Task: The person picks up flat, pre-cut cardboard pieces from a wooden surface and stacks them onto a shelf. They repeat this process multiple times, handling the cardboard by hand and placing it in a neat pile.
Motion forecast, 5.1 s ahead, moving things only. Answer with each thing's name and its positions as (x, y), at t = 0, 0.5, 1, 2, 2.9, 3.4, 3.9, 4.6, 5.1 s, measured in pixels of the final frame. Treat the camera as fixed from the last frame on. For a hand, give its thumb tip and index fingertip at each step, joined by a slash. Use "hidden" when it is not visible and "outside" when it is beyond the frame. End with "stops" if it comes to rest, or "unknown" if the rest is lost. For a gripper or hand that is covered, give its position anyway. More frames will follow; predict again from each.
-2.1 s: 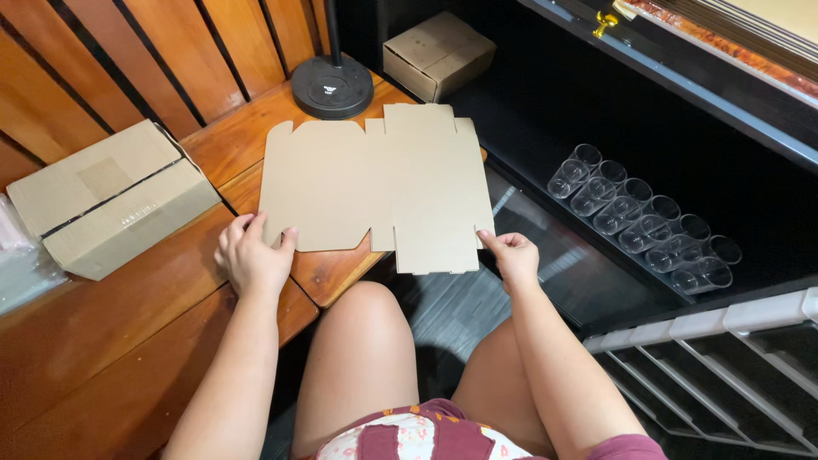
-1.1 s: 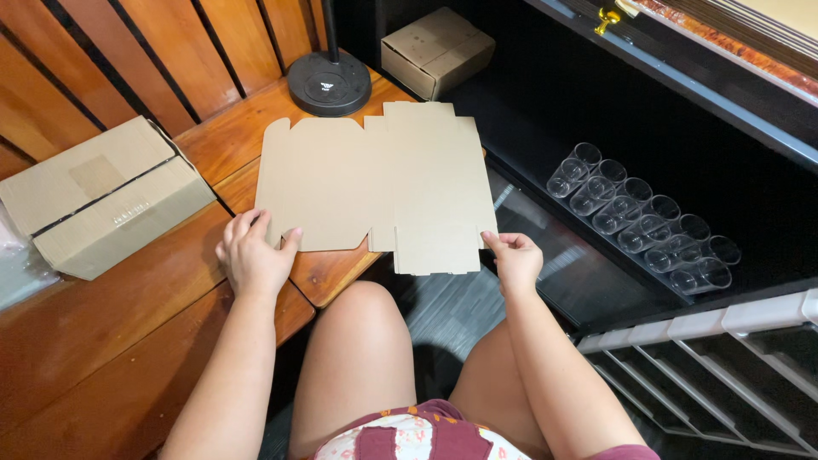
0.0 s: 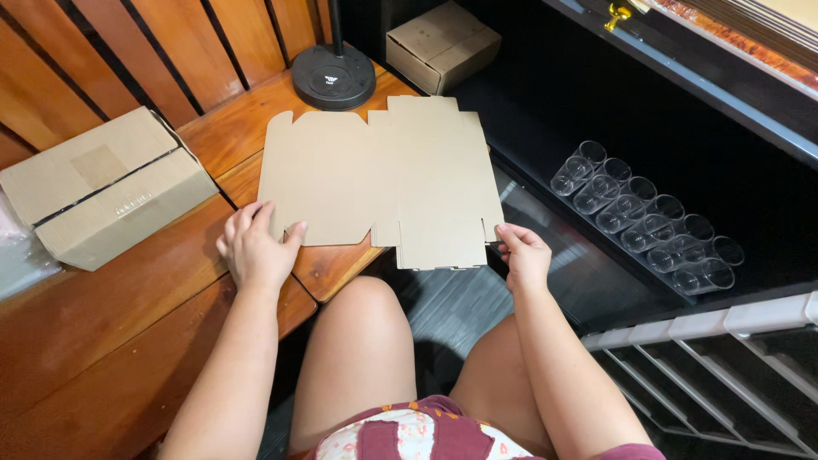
flat pre-cut cardboard box blank: (381, 179) (383, 180) (394, 182) (399, 178) (345, 184) (350, 186) (363, 182) (418, 204) (393, 129)
left hand: (300, 224)/(271, 206) (301, 224)/(272, 205) (302, 222)/(272, 204) (303, 227)/(283, 209) (298, 222)/(287, 208) (305, 227)/(290, 209) (279, 190)/(271, 181) (360, 174)/(350, 167) (334, 149)/(322, 156)
right hand: (497, 226)/(504, 225) (502, 225)/(507, 227) (515, 226)/(518, 229) (512, 198)/(522, 187) (404, 205)/(416, 201) (390, 207)/(396, 201) (423, 209)/(425, 195) (492, 210)/(477, 193) (513, 194)/(481, 193)

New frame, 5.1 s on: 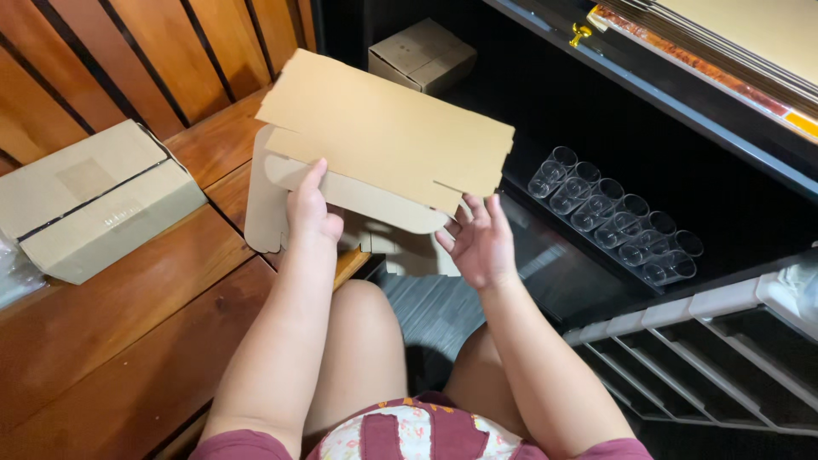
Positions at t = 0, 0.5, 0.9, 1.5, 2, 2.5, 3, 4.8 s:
flat pre-cut cardboard box blank: (381, 138) (367, 138) (380, 142) (529, 20) outside outside outside (803, 39)
left hand: (325, 158)/(312, 164) (334, 171)/(324, 181) (311, 188)/(266, 163) (375, 130)/(369, 80) outside outside outside unknown
right hand: (495, 196)/(466, 196) (431, 209)/(453, 179) (439, 203)/(462, 166) (615, 140)/(656, 85) outside outside outside outside

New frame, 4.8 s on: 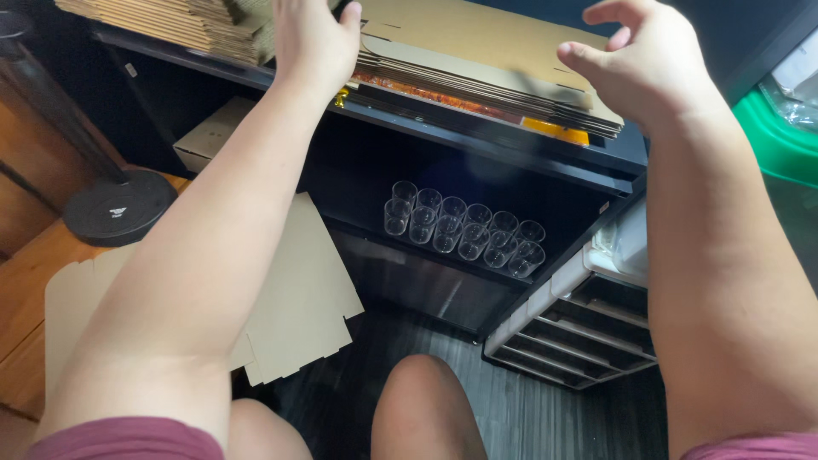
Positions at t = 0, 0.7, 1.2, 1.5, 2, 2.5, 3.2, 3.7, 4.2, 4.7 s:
flat pre-cut cardboard box blank: (268, 294) (268, 294) (189, 304) (183, 302) (181, 304) stops
right hand: (560, 49)/(585, 23) (335, 247)/(336, 234) (343, 281)/(358, 275) (344, 288)/(353, 288) (336, 297)/(347, 287) (338, 298)/(343, 290) (343, 297)/(345, 288) (341, 295)/(345, 287) (352, 292)/(346, 286) (341, 296)/(346, 283)

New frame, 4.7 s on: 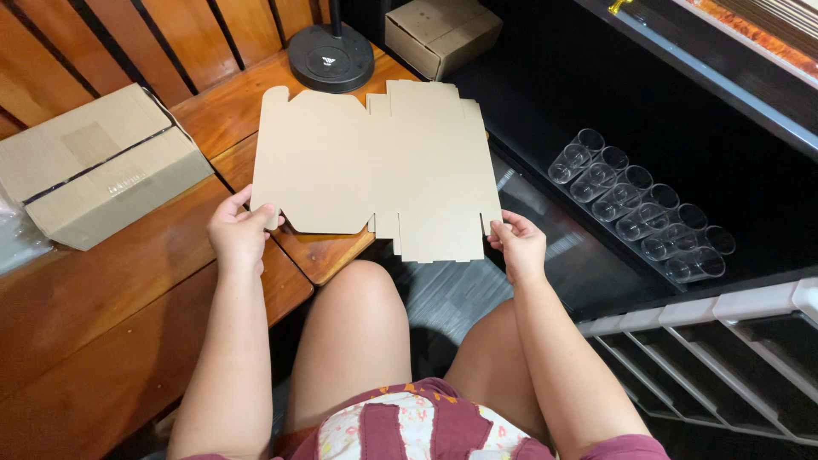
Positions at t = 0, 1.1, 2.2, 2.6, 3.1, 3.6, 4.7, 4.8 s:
flat pre-cut cardboard box blank: (378, 166) (417, 159) (451, 166) (452, 164) (405, 121) (398, 118) (602, 28) (688, 15)
left hand: (272, 208)/(253, 189) (380, 175)/(381, 159) (414, 188)/(398, 184) (429, 175)/(411, 169) (421, 156)/(393, 145) (386, 143)/(362, 137) (378, 108)/(380, 84) (430, 80)/(425, 65)
right hand: (494, 222)/(500, 213) (500, 221)/(501, 211) (500, 220)/(501, 213) (499, 218)/(501, 209) (507, 202)/(483, 204) (472, 198)/(482, 193) (762, 174)/(793, 130) outside

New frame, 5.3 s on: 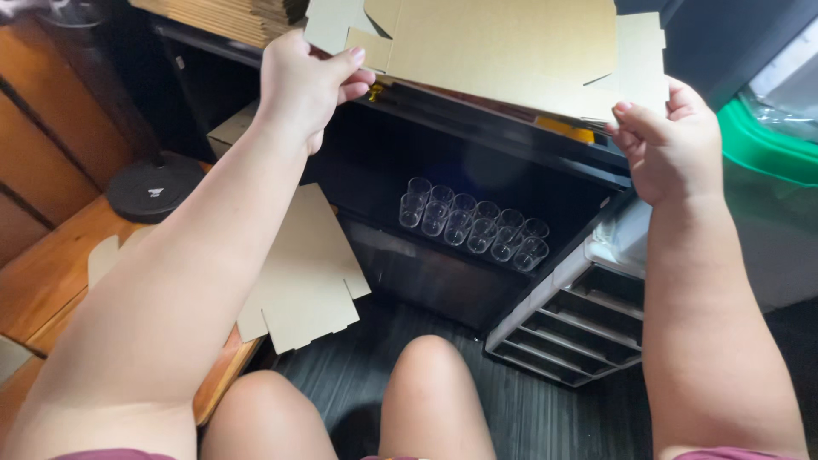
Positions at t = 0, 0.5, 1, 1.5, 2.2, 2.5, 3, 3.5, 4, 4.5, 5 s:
flat pre-cut cardboard box blank: (492, 49) (515, 28) (504, 46) (497, 53) (491, 58) stops
flat pre-cut cardboard box blank: (288, 271) (288, 271) (288, 271) (288, 271) (288, 271) (288, 271) (288, 271) (218, 273) (209, 277) stops
left hand: (359, 50)/(356, 50) (400, 15)/(396, 23) (402, 29)/(392, 37) (400, 44)/(375, 54) (376, 32)/(331, 30) (368, 120)/(335, 106) (209, 287)/(197, 280) (126, 359)/(101, 354) (148, 351)/(110, 344) stops
right hand: (620, 104)/(635, 75) (624, 80)/(664, 52) (603, 90)/(618, 77) (598, 98)/(612, 95) (619, 93)/(636, 93) (564, 123)/(575, 121) (409, 237)/(406, 227) (352, 276)/(361, 270) (346, 284)/(358, 273) stops

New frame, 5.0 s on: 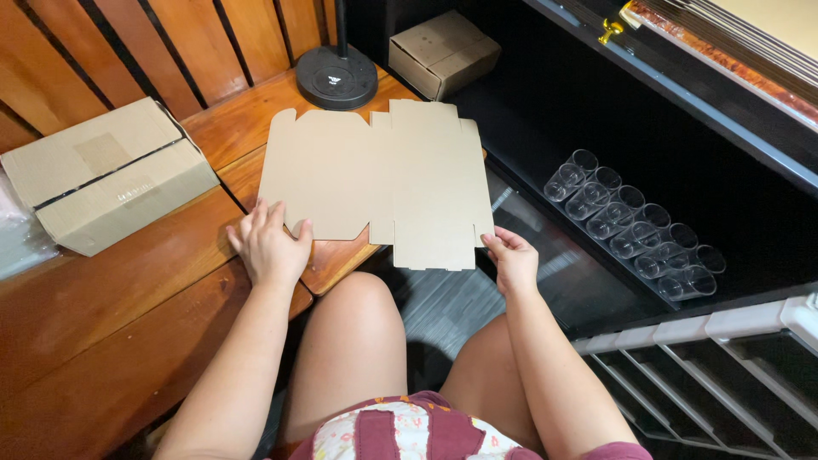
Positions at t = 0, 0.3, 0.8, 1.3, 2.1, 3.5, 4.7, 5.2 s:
flat pre-cut cardboard box blank: (377, 180) (378, 180) (379, 180) (374, 176) (333, 166) (391, 192) (391, 116) (482, 51)
left hand: (308, 223)/(282, 206) (309, 223)/(283, 207) (310, 223)/(283, 207) (310, 225)/(288, 207) (248, 202)/(248, 180) (352, 175)/(343, 167) (327, 148)/(320, 152) (328, 109)/(318, 114)
right hand: (482, 234)/(493, 227) (482, 236)/(494, 228) (490, 227)/(498, 220) (502, 202)/(500, 192) (395, 204)/(409, 205) (467, 206)/(464, 193) (441, 201)/(460, 167) (534, 173)/(565, 122)

